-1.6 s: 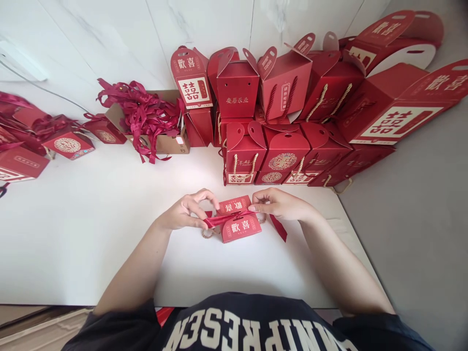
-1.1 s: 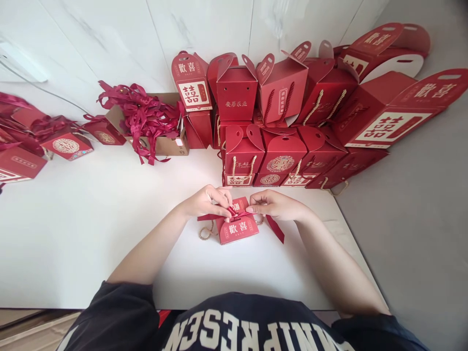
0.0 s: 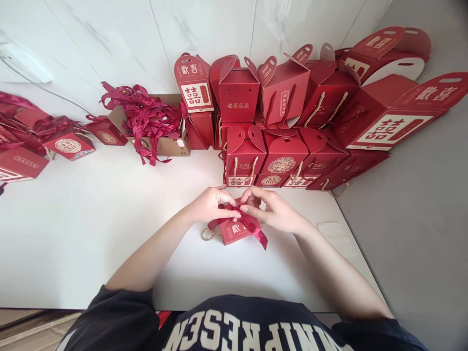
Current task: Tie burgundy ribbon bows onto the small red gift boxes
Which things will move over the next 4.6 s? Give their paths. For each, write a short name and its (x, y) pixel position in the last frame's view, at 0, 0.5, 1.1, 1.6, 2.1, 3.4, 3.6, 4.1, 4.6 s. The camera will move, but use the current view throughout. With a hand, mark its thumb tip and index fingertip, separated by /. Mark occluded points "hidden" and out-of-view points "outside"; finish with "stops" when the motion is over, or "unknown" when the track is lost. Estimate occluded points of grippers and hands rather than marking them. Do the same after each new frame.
burgundy satin ribbon: (243, 216) (243, 216) (237, 214) (236, 215) (240, 215) (236, 216) (236, 219) (232, 216) (228, 218)
left hand: (241, 216)/(234, 217) (240, 213)/(229, 210) (238, 203)/(232, 211) (237, 221)/(234, 213) (229, 214)/(233, 216) (226, 218)/(223, 219) (222, 223)/(219, 226) (213, 215)/(213, 214) (214, 217)/(225, 211)
right hand: (242, 214)/(237, 211) (242, 206)/(242, 210) (241, 213)/(240, 215) (241, 217)/(240, 219) (240, 218)/(241, 215) (241, 214)/(245, 217) (247, 211)/(253, 215) (249, 208)/(250, 209) (241, 223)/(243, 220)

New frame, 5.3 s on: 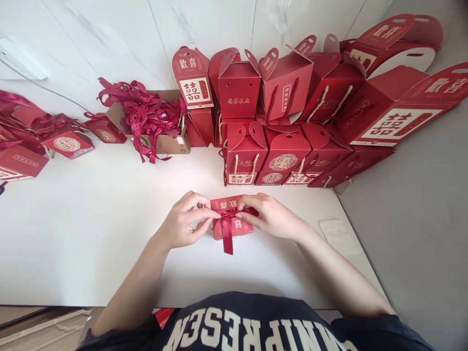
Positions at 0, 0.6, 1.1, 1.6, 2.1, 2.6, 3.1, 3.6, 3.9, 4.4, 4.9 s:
small red gift box: (232, 217) (232, 218) (229, 217) (229, 217) (233, 222) (237, 225) stops
burgundy satin ribbon: (227, 215) (228, 216) (228, 214) (229, 216) (231, 221) (233, 222) (233, 224) (233, 224) (233, 224) (234, 222) (234, 220)
left hand: (208, 217)/(219, 218) (222, 207)/(211, 216) (230, 221)/(210, 218) (230, 225)/(213, 221) (234, 232)/(217, 224) (237, 237)/(232, 222) (238, 237)/(236, 221) (237, 237)/(236, 220) (238, 237)/(239, 219) (234, 236)/(236, 218) (231, 231)/(232, 217)
right hand: (242, 214)/(243, 215) (240, 210)/(250, 220) (247, 214)/(262, 229) (242, 205)/(244, 208) (248, 218)/(252, 219) (244, 215)/(246, 216) (252, 225)/(253, 226) (249, 231)/(258, 228) (247, 226)/(256, 234) (250, 223)/(257, 232) (251, 215)/(254, 221)

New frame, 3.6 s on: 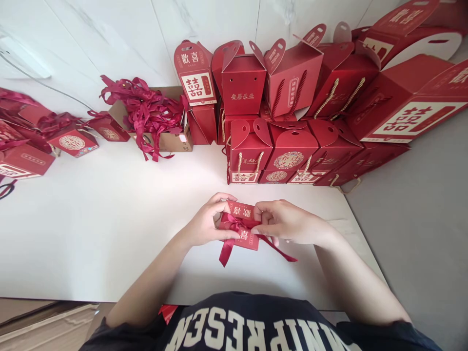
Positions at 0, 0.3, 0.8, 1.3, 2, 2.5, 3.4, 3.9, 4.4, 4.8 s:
small red gift box: (241, 225) (240, 226) (241, 224) (241, 222) (238, 222) (238, 221) (241, 222) (244, 218) stops
burgundy satin ribbon: (236, 223) (237, 224) (237, 221) (238, 219) (235, 218) (235, 219) (241, 218) (244, 215) stops
left hand: (241, 237)/(239, 219) (241, 237)/(242, 218) (237, 235)/(239, 217) (234, 231)/(236, 216) (228, 208)/(214, 222) (227, 214)/(224, 209) (230, 232)/(231, 245) (226, 223)/(222, 235) (225, 217)/(225, 203) (238, 219)/(226, 218)
right hand: (253, 231)/(262, 228) (250, 226)/(260, 234) (254, 223)/(261, 231) (255, 214)/(258, 220) (262, 222)/(270, 233) (279, 222)/(272, 223) (253, 213)/(261, 224) (256, 209)/(267, 219) (256, 209)/(262, 214) (258, 210)/(267, 218)

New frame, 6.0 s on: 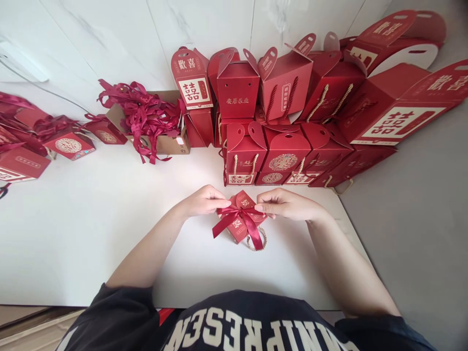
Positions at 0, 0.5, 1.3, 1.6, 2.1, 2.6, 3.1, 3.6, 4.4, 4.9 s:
small red gift box: (241, 216) (241, 220) (237, 208) (237, 205) (235, 205) (234, 207) (234, 207) (233, 208) (232, 209) (238, 217)
burgundy satin ribbon: (240, 212) (241, 214) (230, 205) (233, 201) (232, 202) (232, 202) (232, 201) (231, 200) (229, 204) (236, 212)
left hand: (232, 205)/(216, 213) (241, 210)/(212, 209) (235, 196)/(221, 208) (236, 202)/(216, 200) (234, 204)/(218, 199) (230, 215)/(220, 201) (229, 216)/(222, 202) (227, 199)/(210, 202) (222, 213)/(221, 208) (230, 222)/(218, 215)
right hand: (257, 209)/(269, 217) (254, 209)/(267, 215) (229, 246)/(233, 239) (226, 239)/(214, 228) (246, 269)/(236, 277) (250, 227)/(262, 236) (269, 221)/(282, 225) (253, 215)/(266, 226) (260, 198)/(260, 203) (247, 203)/(252, 209)

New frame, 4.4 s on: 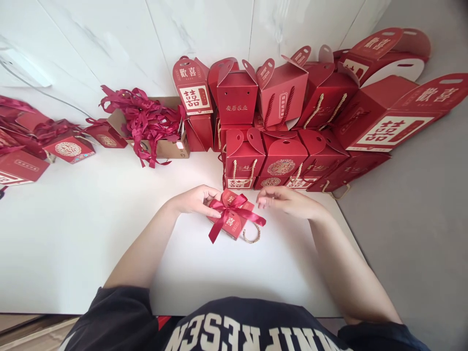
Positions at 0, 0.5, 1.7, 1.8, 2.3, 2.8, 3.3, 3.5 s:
small red gift box: (232, 214) (238, 223) (237, 223) (236, 224) (237, 222) (240, 223) (244, 220) (245, 223)
burgundy satin ribbon: (229, 209) (235, 217) (235, 217) (234, 218) (230, 216) (237, 217) (242, 214) (242, 218)
left hand: (222, 218)/(221, 212) (229, 227)/(218, 220) (234, 228)/(219, 213) (233, 230)/(218, 213) (232, 230)/(219, 214) (230, 222)/(226, 203) (228, 235)/(222, 241) (225, 238)/(219, 243)
right hand: (259, 203)/(259, 208) (247, 208)/(251, 214) (246, 211)/(249, 216) (243, 212)/(245, 215) (236, 219)/(238, 218) (246, 206)/(247, 211) (252, 209)/(260, 216) (253, 207)/(263, 215)

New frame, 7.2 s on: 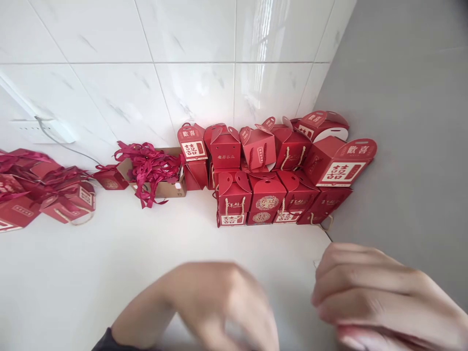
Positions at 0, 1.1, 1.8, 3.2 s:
burgundy satin ribbon: (350, 334) (263, 279) (252, 229) (245, 220)
left hand: outside (241, 290)/(269, 308) (237, 226)/(224, 237) (245, 218)/(254, 231)
right hand: (342, 344)/(323, 338) (255, 302)/(237, 254) (255, 233)/(255, 230) (256, 215)/(244, 208)

